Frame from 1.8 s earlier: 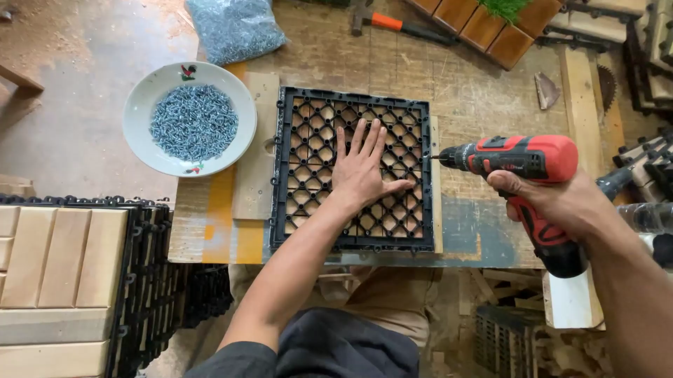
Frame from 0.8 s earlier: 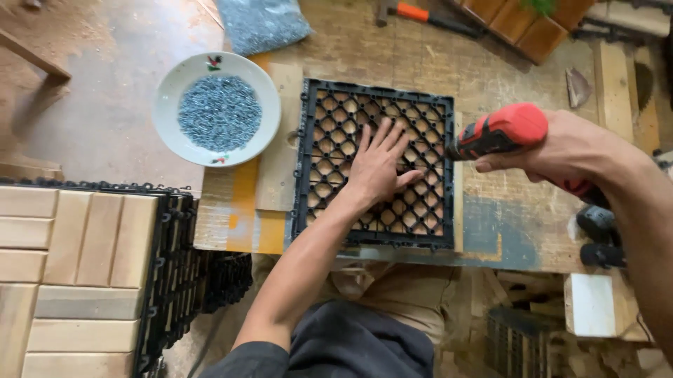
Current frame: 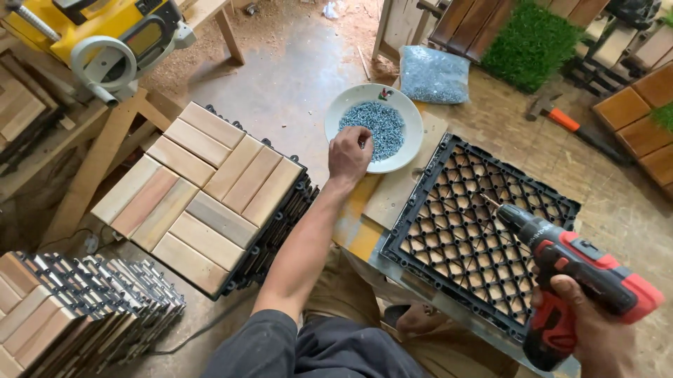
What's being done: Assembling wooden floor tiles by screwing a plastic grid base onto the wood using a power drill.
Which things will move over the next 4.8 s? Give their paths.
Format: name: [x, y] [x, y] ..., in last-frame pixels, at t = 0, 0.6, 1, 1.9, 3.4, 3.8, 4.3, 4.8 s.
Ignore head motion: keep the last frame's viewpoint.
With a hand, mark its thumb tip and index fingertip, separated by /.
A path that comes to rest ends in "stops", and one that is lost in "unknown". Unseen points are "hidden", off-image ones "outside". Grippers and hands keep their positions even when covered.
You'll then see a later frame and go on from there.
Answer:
red and black cordless drill: [576, 275] [604, 329] [613, 366] outside [530, 255] [516, 268] [493, 277] [500, 281]
small silver screw: hidden [519, 220] [548, 257] hidden hidden hidden hidden hidden
left hand: [370, 139]/[370, 135] [515, 211]/[520, 221] [549, 244]/[550, 254] [543, 249]/[534, 193] [378, 150]/[370, 137] [373, 131]/[375, 127] [381, 151]/[375, 150] [381, 137]/[378, 137]
right hand: [556, 276]/[564, 264] [581, 330]/[571, 328] [576, 374]/[627, 335] [631, 251]/[638, 253] [513, 258]/[512, 238] [503, 271]/[490, 255] [480, 282]/[484, 268] [483, 286]/[519, 247]

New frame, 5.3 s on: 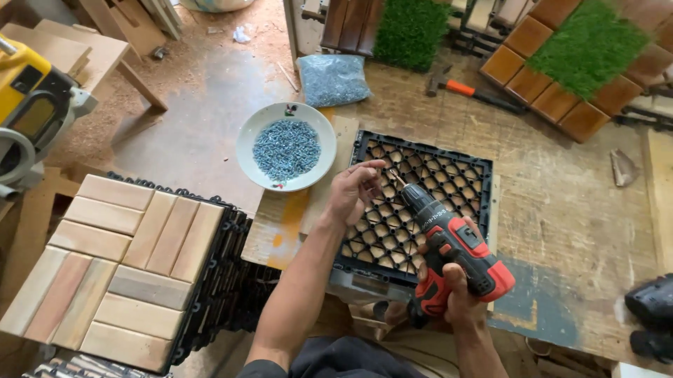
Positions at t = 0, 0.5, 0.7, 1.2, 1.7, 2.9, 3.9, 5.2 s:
red and black cordless drill: [460, 255] [488, 276] [494, 277] [593, 201] [566, 161] [542, 196] [473, 213] [534, 142]
small silver screw: [390, 170] [424, 188] [428, 192] [495, 173] hidden hidden hidden hidden
small silver screw: hidden hidden hidden hidden hidden hidden [338, 136] [443, 146]
left hand: [375, 171]/[384, 164] [418, 182]/[431, 187] [423, 185]/[433, 192] [473, 198]/[448, 148] [473, 199]/[447, 148] [310, 154]/[294, 143] [337, 144]/[336, 141] [450, 191]/[417, 139]
right hand: [448, 265]/[469, 219] [474, 287]/[498, 245] [475, 291]/[503, 245] [568, 197]/[578, 185] [528, 164]/[543, 155] [515, 202]/[524, 183] [456, 219]/[458, 212] [499, 149]/[504, 150]

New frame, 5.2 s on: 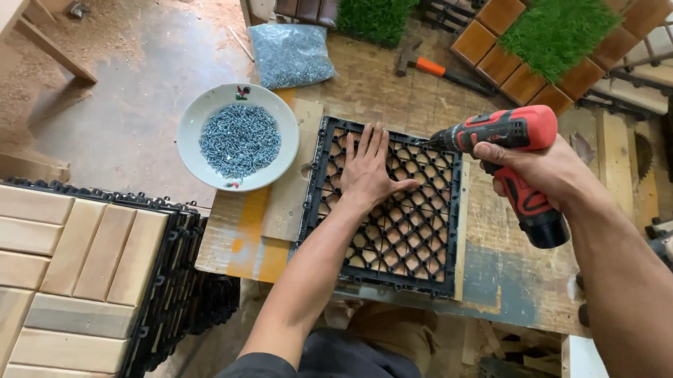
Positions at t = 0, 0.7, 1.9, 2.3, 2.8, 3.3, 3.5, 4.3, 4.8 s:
red and black cordless drill: [510, 142] [458, 109] [418, 203] [433, 215] [463, 226] [466, 133] [452, 120] [426, 116] [427, 181]
small silver screw: hidden hidden [254, 132] [339, 156] [366, 180] [379, 141] hidden hidden hidden
left hand: [420, 185]/[385, 129] [420, 186]/[386, 132] [257, 143]/[253, 130] [331, 156]/[337, 152] [364, 171]/[372, 185] [401, 177]/[363, 124] [399, 177]/[362, 124] [400, 175]/[363, 125] [263, 148]/[253, 144]
right hand: [474, 149]/[479, 149] [429, 133]/[433, 130] [403, 214]/[406, 198] [409, 233]/[418, 201] [440, 249]/[451, 185] [434, 143]/[438, 128] [422, 135]/[424, 126] [405, 148]/[402, 120] [420, 188]/[412, 154]

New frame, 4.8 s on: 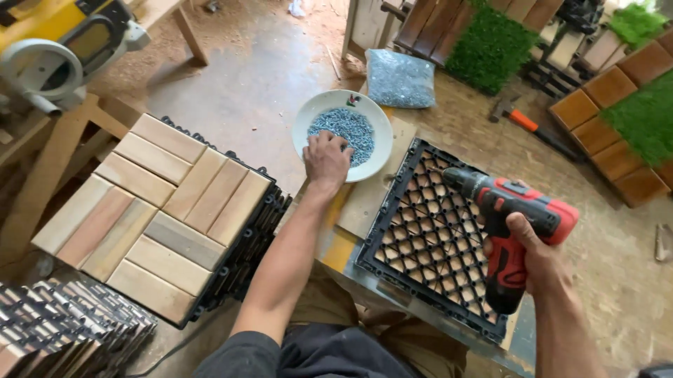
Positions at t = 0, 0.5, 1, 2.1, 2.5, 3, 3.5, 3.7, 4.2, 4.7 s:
red and black cordless drill: [517, 213] [479, 215] [490, 228] [543, 167] [548, 171] [549, 183] [547, 190] [538, 192] [549, 168] [527, 134]
small silver screw: hidden hidden [409, 153] [458, 158] [456, 160] [454, 166] [458, 169] [460, 170] hidden hidden
left hand: [353, 149]/[345, 144] [347, 126]/[346, 131] [400, 149]/[408, 152] [459, 193]/[436, 149] [461, 168]/[453, 159] [461, 173]/[455, 170] [459, 175]/[457, 171] [460, 173]/[456, 173] [469, 185]/[456, 147] [474, 194]/[447, 141]
right hand: [514, 216]/[504, 187] [486, 220]/[470, 204] [488, 235]/[475, 214] [519, 158]/[522, 165] [525, 162]/[530, 164] [524, 177]/[530, 184] [517, 186]/[525, 185] [503, 197]/[518, 165] [514, 168]/[523, 158] [491, 142]/[510, 157]

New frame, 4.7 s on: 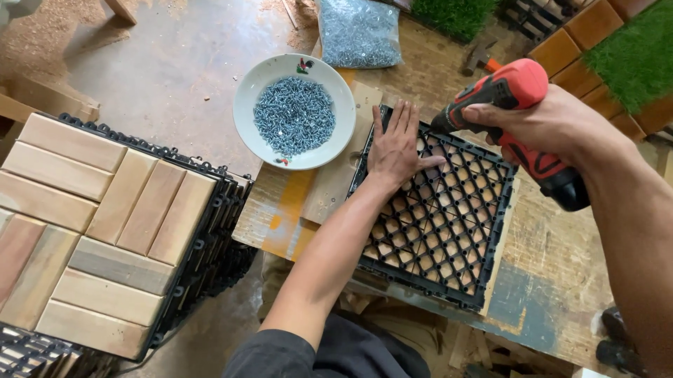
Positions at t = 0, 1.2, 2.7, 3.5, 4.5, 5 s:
red and black cordless drill: [505, 102] [469, 198] [472, 247] [460, 275] [466, 272] [471, 264]
small silver screw: hidden hidden [360, 137] [394, 174] [404, 174] [407, 171]
left hand: [448, 163]/[415, 104] [307, 124]/[302, 122] [349, 138]/[358, 140] [392, 161]/[400, 169] [395, 163]/[406, 160] [402, 165]/[407, 158]
right hand: [464, 114]/[486, 129] [469, 202]/[458, 164] [472, 268]/[457, 218] [437, 289]/[479, 248] [442, 284]/[481, 244] [449, 277]/[485, 233]

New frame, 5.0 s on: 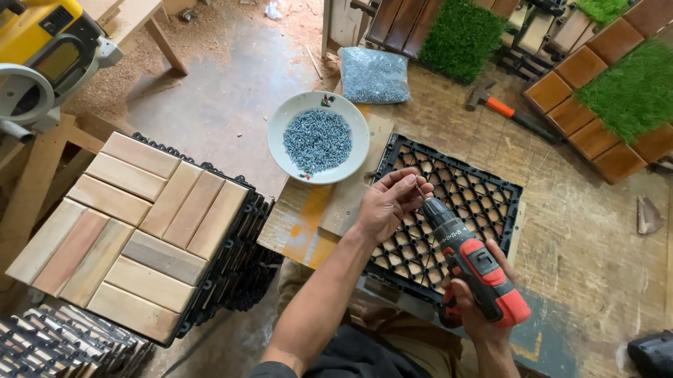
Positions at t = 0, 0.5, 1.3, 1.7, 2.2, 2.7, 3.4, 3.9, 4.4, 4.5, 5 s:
red and black cordless drill: [478, 271] [489, 271] [499, 151] [474, 127] [459, 113] [487, 181] [478, 236] [464, 244] [477, 260] [482, 259] [466, 196]
small silver screw: [416, 184] [415, 187] [417, 146] hidden hidden hidden hidden hidden hidden hidden hidden
small silver screw: hidden hidden hidden hidden hidden hidden hidden [380, 163] [404, 183] [405, 190] [383, 187]
left hand: [412, 179]/[417, 173] [411, 183]/[420, 183] [426, 181]/[399, 146] [425, 182]/[398, 148] [424, 182]/[397, 148] [375, 163]/[373, 159] [314, 132]/[315, 130] [367, 161]/[374, 164] [399, 174]/[403, 182] [404, 181]/[407, 189] [402, 214]/[378, 181]
right hand: [457, 282]/[491, 242] [469, 283]/[498, 239] [473, 145]/[481, 151] [441, 135]/[452, 137] [434, 140]/[442, 135] [462, 187]/[478, 144] [474, 242]/[467, 204] [466, 258]/[460, 209] [456, 271]/[480, 226] [460, 278]/[481, 226] [437, 204]/[430, 183]

